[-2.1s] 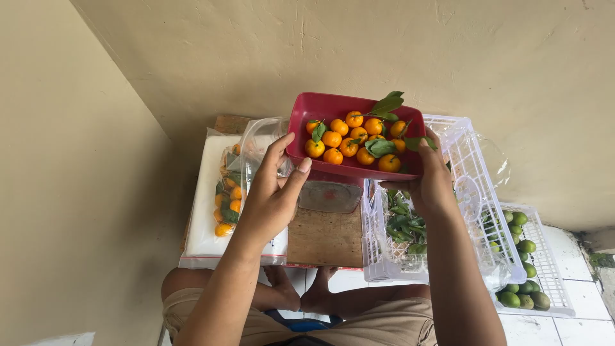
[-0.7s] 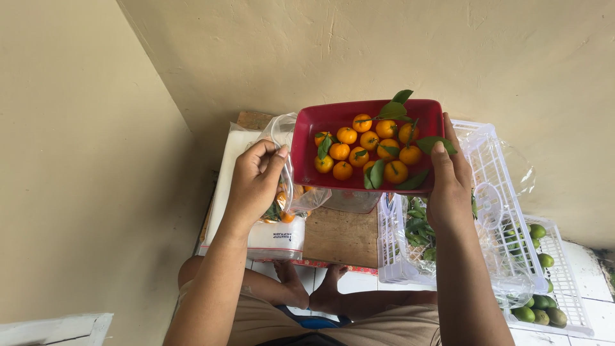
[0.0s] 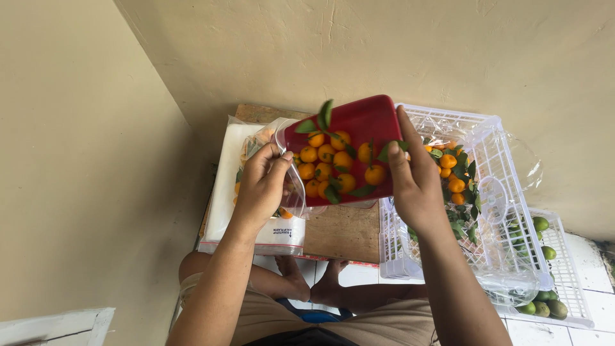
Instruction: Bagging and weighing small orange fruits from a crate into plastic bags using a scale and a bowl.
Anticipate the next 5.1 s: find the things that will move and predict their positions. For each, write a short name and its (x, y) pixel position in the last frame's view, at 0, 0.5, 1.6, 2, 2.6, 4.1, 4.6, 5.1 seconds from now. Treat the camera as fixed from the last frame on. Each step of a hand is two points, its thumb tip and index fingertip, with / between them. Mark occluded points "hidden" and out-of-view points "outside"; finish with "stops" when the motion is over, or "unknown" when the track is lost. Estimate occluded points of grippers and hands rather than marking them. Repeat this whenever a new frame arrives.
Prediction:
red plastic weighing bowl: (343, 151) (317, 151) (308, 148) (306, 150) (302, 154) (374, 122) (367, 133) (363, 133)
clear zip bag: (279, 168) (277, 173) (289, 171) (287, 171) (279, 171) (273, 161) (263, 165) (263, 167)
batch of small oranges with leaves: (332, 163) (312, 163) (300, 168) (295, 172) (284, 184) (282, 164) stops
left hand: (289, 156)/(290, 167) (278, 153)/(283, 164) (273, 153)/(273, 166) (261, 150)/(263, 161) (248, 154)/(253, 167) (221, 149)/(229, 158) (205, 151)/(213, 160) (205, 150)/(211, 160)
right hand: (397, 141)/(400, 108) (339, 149)/(349, 112) (348, 159)/(328, 142) (350, 166)/(328, 157) (344, 178)/(329, 177) (429, 135)/(427, 129) (416, 139)/(419, 130) (414, 136)/(412, 127)

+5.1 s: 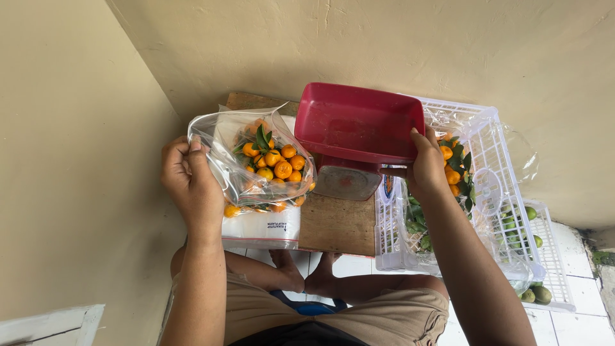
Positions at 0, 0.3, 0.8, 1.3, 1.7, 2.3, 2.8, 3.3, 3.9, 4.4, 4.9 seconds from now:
clear zip bag: (256, 161) (256, 159) (257, 158) (259, 159) (263, 159) (267, 153) stops
small orange: hidden hidden hidden hidden hidden hidden hidden (451, 175) (436, 188) stops
left hand: (194, 143)/(200, 153) (194, 145)/(202, 156) (197, 145)/(205, 153) (201, 145)/(209, 154) (212, 147)/(218, 152) (220, 163)/(202, 153) (448, 228)/(448, 218) (437, 197)/(434, 190) (433, 199)/(425, 190) stops
right hand: (412, 127)/(409, 119) (419, 127)/(415, 120) (423, 132)/(415, 128) (429, 131)/(409, 130) (423, 131)/(428, 122) (459, 144)/(474, 123) (461, 158)/(455, 149) (445, 195)/(455, 167) (452, 197)/(450, 175) (441, 200)/(446, 187) (434, 196)/(437, 180)

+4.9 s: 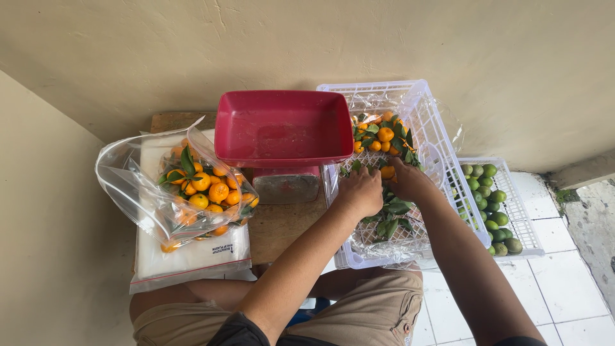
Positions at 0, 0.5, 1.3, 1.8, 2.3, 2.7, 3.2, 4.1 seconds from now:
small orange: (387, 171) (383, 165) (399, 165) (407, 176) (250, 132) hidden hidden (238, 151)
small orange: hidden hidden (413, 156) (434, 133) (312, 122) (257, 132) (255, 137) hidden
left hand: (380, 187)/(373, 178) (387, 169)/(376, 158) (403, 175)/(396, 156) (414, 193)/(412, 166) (258, 144)/(244, 128) (246, 143)/(246, 144) (233, 147)/(243, 141) (317, 142)/(314, 122)
right hand: (386, 182)/(387, 164) (380, 177)/(379, 161) (414, 144)/(411, 149) (424, 137)/(434, 121) (316, 134)/(309, 111) (261, 139)/(247, 127) (260, 140)/(245, 132) (409, 122)/(399, 94)

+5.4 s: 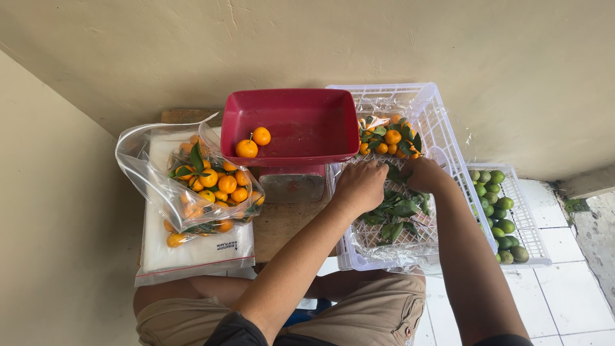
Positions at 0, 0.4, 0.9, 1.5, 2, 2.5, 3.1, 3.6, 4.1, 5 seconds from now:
small orange with leafy stem: hidden hidden hidden hidden hidden hidden hidden (386, 169) (385, 174) (412, 177)
left hand: (376, 181)/(381, 178) (377, 179)/(381, 178) (379, 180)/(381, 171) (381, 181)/(380, 175) (382, 185)/(382, 171) (380, 184)/(377, 168) (372, 180)/(373, 171) (376, 179)/(376, 166) (381, 181)/(380, 166) (414, 184)/(414, 161)
right hand: (408, 182)/(401, 175) (416, 180)/(414, 153) (409, 173)/(412, 159) (400, 179)/(404, 160) (379, 178)/(380, 178) (382, 164)/(377, 162) (383, 175)/(384, 146) (385, 179)/(382, 159) (384, 171)/(388, 160) (425, 123)/(435, 113)

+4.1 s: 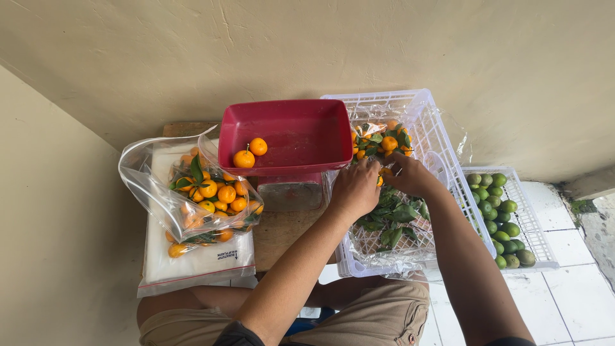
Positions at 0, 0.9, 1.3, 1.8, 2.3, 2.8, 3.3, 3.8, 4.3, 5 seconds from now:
small orange with leafy stem: (380, 179) (402, 176) (249, 117) (248, 131) (249, 138) (249, 138) (249, 139) (246, 139) stops
small orange: hidden (417, 123) (325, 131) (274, 148) (273, 155) stops
left hand: (376, 186)/(375, 172) (403, 188)/(402, 165) (241, 136)/(234, 118) (241, 139)/(238, 128) (242, 140)/(241, 136) (244, 138)/(245, 137) (237, 129)/(243, 118) (244, 125)/(246, 115) (343, 139)/(344, 125) (372, 186)/(371, 173)
right hand: (381, 176)/(385, 165) (415, 128)/(424, 118) (322, 145)/(324, 121) (270, 155)/(267, 139) (268, 159)/(264, 144) (272, 153)/(266, 144) (278, 149)/(272, 142) (288, 139)/(281, 133) (400, 117)/(399, 111) (396, 174)/(395, 150)

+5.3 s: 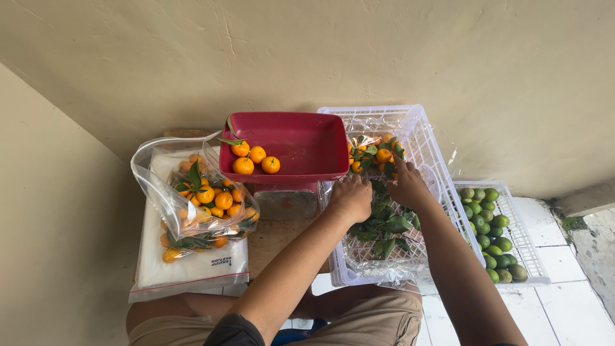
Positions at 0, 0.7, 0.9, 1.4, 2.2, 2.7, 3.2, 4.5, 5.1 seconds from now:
small orange: (391, 195) (391, 195) (391, 195) (391, 195) (371, 184) (369, 182) (369, 181) (375, 182) (397, 200)
small orange: hidden hidden hidden hidden hidden hidden hidden (384, 190) (413, 142)
left hand: (366, 197)/(364, 186) (372, 199)/(365, 188) (372, 199)/(366, 189) (374, 202)/(367, 180) (372, 191)/(369, 178) (372, 189)/(368, 175) (371, 188)/(367, 175) (373, 187)/(377, 173) (400, 200)/(414, 186)
right hand: (390, 185)/(395, 158) (385, 188)/(385, 170) (386, 185)/(388, 164) (397, 180)/(385, 175) (403, 179)/(402, 167) (388, 185)/(384, 175) (402, 185)/(393, 181) (383, 195)/(383, 186) (409, 152)/(421, 136)

